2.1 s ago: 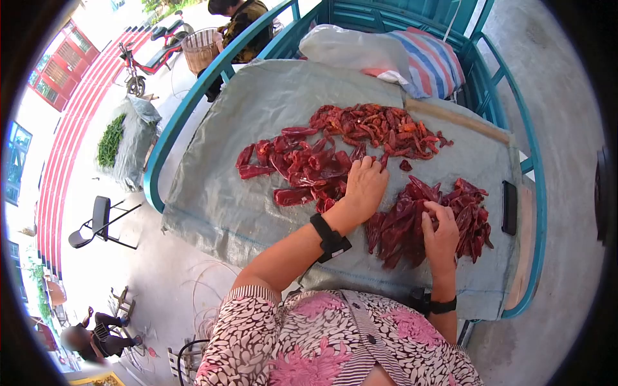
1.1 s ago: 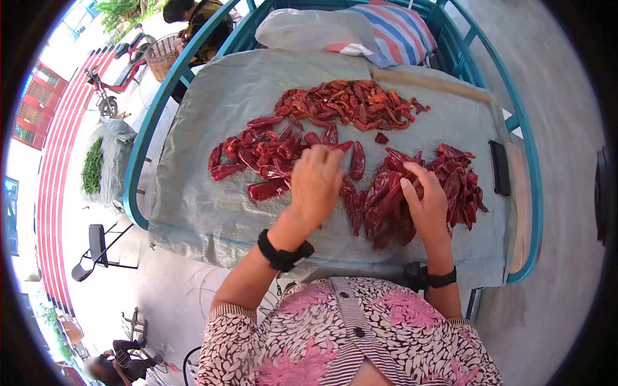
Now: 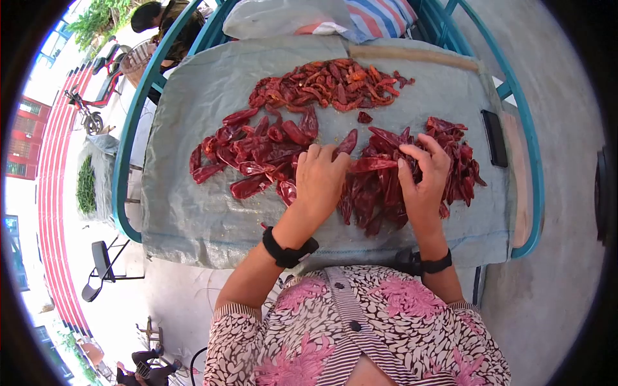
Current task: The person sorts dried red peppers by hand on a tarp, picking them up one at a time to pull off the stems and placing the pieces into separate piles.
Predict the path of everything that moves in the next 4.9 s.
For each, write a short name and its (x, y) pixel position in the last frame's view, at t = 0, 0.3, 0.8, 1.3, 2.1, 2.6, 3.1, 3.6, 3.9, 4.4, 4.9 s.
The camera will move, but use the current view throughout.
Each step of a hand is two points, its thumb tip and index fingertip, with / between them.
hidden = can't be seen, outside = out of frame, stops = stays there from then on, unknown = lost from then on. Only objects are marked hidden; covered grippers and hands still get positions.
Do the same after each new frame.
left hand: (343, 167)/(346, 160) (352, 189)/(365, 172) (330, 176)/(335, 158) (307, 176)/(303, 157) (306, 147)/(310, 125) (336, 178)/(349, 158) (329, 199)/(310, 169) (353, 232)/(353, 185) (303, 207)/(291, 175) (331, 221)/(329, 194) (311, 201)/(306, 175)
right hand: (404, 162)/(406, 146) (378, 176)/(372, 153) (367, 184)/(372, 158) (393, 163)/(398, 148) (386, 172)/(389, 154) (378, 178)/(380, 152) (371, 188)/(378, 163) (352, 220)/(353, 209) (385, 188)/(393, 169) (337, 220)/(338, 193) (376, 192)/(387, 166)

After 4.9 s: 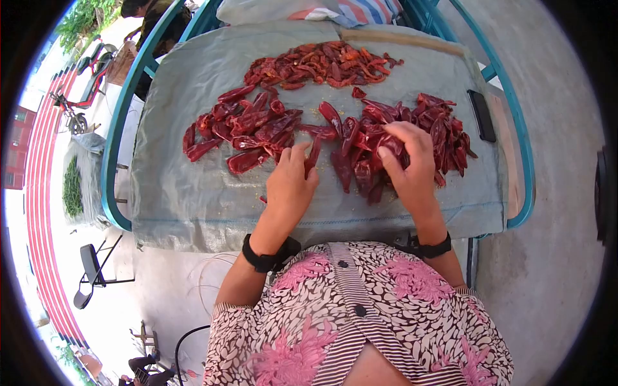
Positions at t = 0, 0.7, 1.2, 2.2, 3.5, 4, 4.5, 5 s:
left hand: (312, 171)/(306, 144) (325, 142)/(328, 127) (297, 138)/(292, 117) (319, 169)/(321, 148) (274, 174)/(274, 160) (293, 165)/(291, 145) (280, 156)/(276, 146) (327, 164)/(325, 153)
right hand: (380, 152)/(389, 126) (385, 146)/(386, 137) (388, 138)/(392, 119) (363, 164)/(359, 147) (360, 156)/(360, 132) (365, 153)/(365, 137) (365, 157)/(359, 144) (355, 164)/(349, 155)

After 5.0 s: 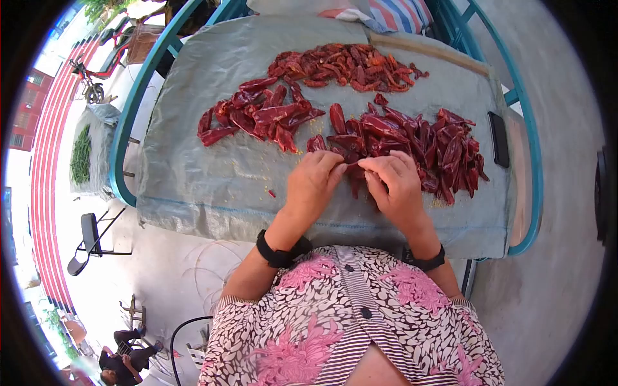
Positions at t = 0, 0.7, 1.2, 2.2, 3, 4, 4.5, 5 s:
slender dried red pepper: hidden hidden hidden hidden (301, 123) (302, 119) (302, 119) (318, 133)
left hand: (341, 167)/(340, 156) (292, 132)/(292, 115) (296, 127)/(291, 103) (305, 109)/(309, 98) (293, 141)/(288, 125) (294, 144)/(293, 136) (294, 132)/(282, 115) (296, 147)/(298, 128)
right hand: (369, 172)/(365, 162) (321, 142)/(321, 115) (348, 133)/(337, 123) (353, 131)/(348, 111) (350, 129)/(361, 99) (347, 132)/(347, 111) (349, 129)/(348, 111) (334, 132)/(342, 105)

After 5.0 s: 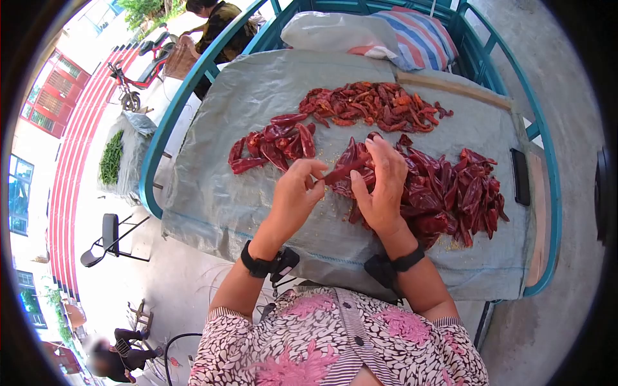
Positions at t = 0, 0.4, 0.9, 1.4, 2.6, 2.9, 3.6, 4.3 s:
left hand: (320, 184)/(323, 166) (319, 164)/(316, 149) (322, 155)/(312, 150) (335, 158)/(334, 148) (334, 180)/(337, 170) (280, 153)/(262, 134) (317, 178)/(314, 167) (292, 154)/(287, 139)
right hand: (357, 172)/(365, 146) (374, 167)/(372, 150) (369, 169)/(365, 154) (370, 165)/(380, 143) (355, 175)/(351, 155) (367, 168)/(368, 147) (343, 185)/(341, 165) (364, 171)/(359, 156)

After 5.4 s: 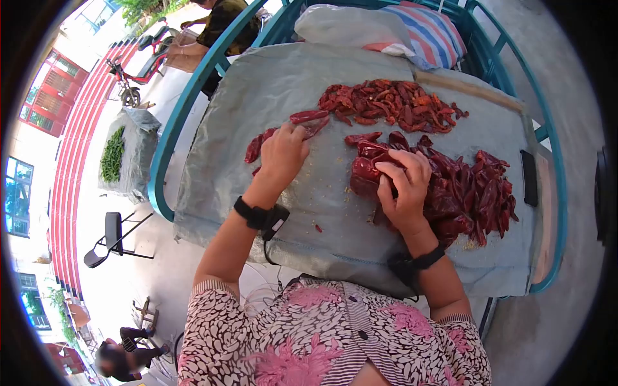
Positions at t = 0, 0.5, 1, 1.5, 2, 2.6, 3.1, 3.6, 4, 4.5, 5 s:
small dried red pepper: (254, 149) (254, 149) (254, 149) (254, 149) (254, 149) (254, 149) (254, 149) (254, 149) (266, 157) (287, 172) (316, 192)
tapered dried red pepper: (270, 140) (270, 140) (270, 140) (270, 140) (270, 140) (270, 140) (270, 140) (270, 140) (280, 138) (335, 192) hidden
broad dried red pepper: (265, 168) (265, 168) (265, 168) (265, 168) (265, 168) (265, 168) (291, 170) (359, 170) hidden hidden hidden
pointed dried red pepper: hidden (285, 140) (285, 140) (285, 140) (299, 144) (335, 197) hidden hidden hidden hidden hidden
long dried red pepper: (308, 116) (308, 116) (317, 115) (348, 176) hidden hidden hidden hidden hidden hidden hidden
left hand: (302, 144)/(301, 136) (334, 185)/(333, 172) (300, 129)/(304, 116) (329, 185)/(331, 162) (289, 151)/(291, 142) (309, 189)/(302, 175) (284, 185)/(281, 167) (290, 165)/(285, 143) (271, 156)/(269, 131) (326, 208)/(330, 170) (315, 200)/(323, 171)
right hand: (384, 177)/(380, 164) (361, 186)/(357, 175) (370, 192)/(364, 179) (358, 187)/(352, 171) (365, 201)/(360, 189) (357, 200)/(353, 188) (376, 180)/(380, 151) (371, 184)/(374, 160) (368, 187)/(371, 160) (341, 201)/(337, 175) (357, 190)/(353, 166)

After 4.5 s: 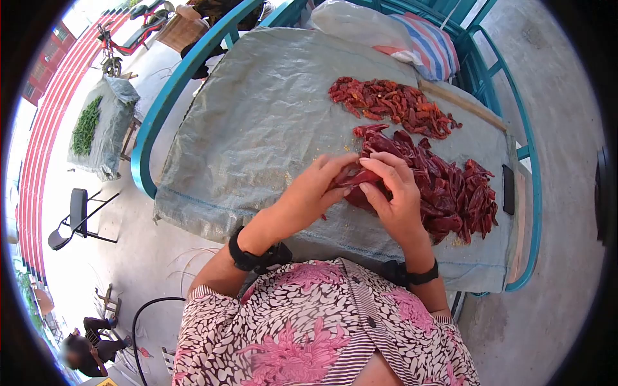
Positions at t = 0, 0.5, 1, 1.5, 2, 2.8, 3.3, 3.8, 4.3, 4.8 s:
small dried red pepper: (303, 154) (338, 176) (345, 173) (325, 110) stops
conical dried red pepper: hidden hidden (370, 129) (370, 129) (365, 129) (298, 107) stops
curved dried red pepper: hidden hidden hidden hidden hidden (371, 120) (319, 129) (327, 132) stops
dark dried red pepper: hidden hidden hidden hidden hidden hidden hidden (380, 160) (322, 153) (322, 151)
left hand: (345, 193)/(355, 155) (332, 184)/(341, 156) (334, 184)/(341, 157) (342, 167)/(354, 150) (347, 159)/(353, 148) (348, 144)/(360, 134) (342, 150)/(347, 138) (361, 161)/(364, 143) (309, 149)/(310, 128) (313, 166)/(318, 132)
right hand: (363, 187)/(366, 160) (379, 178)/(381, 154) (374, 183)/(371, 164) (391, 183)/(391, 164) (392, 183)/(390, 168) (392, 184)/(390, 170) (389, 181)/(386, 169) (395, 181)/(392, 169) (398, 175)/(401, 157) (395, 176)/(393, 166)

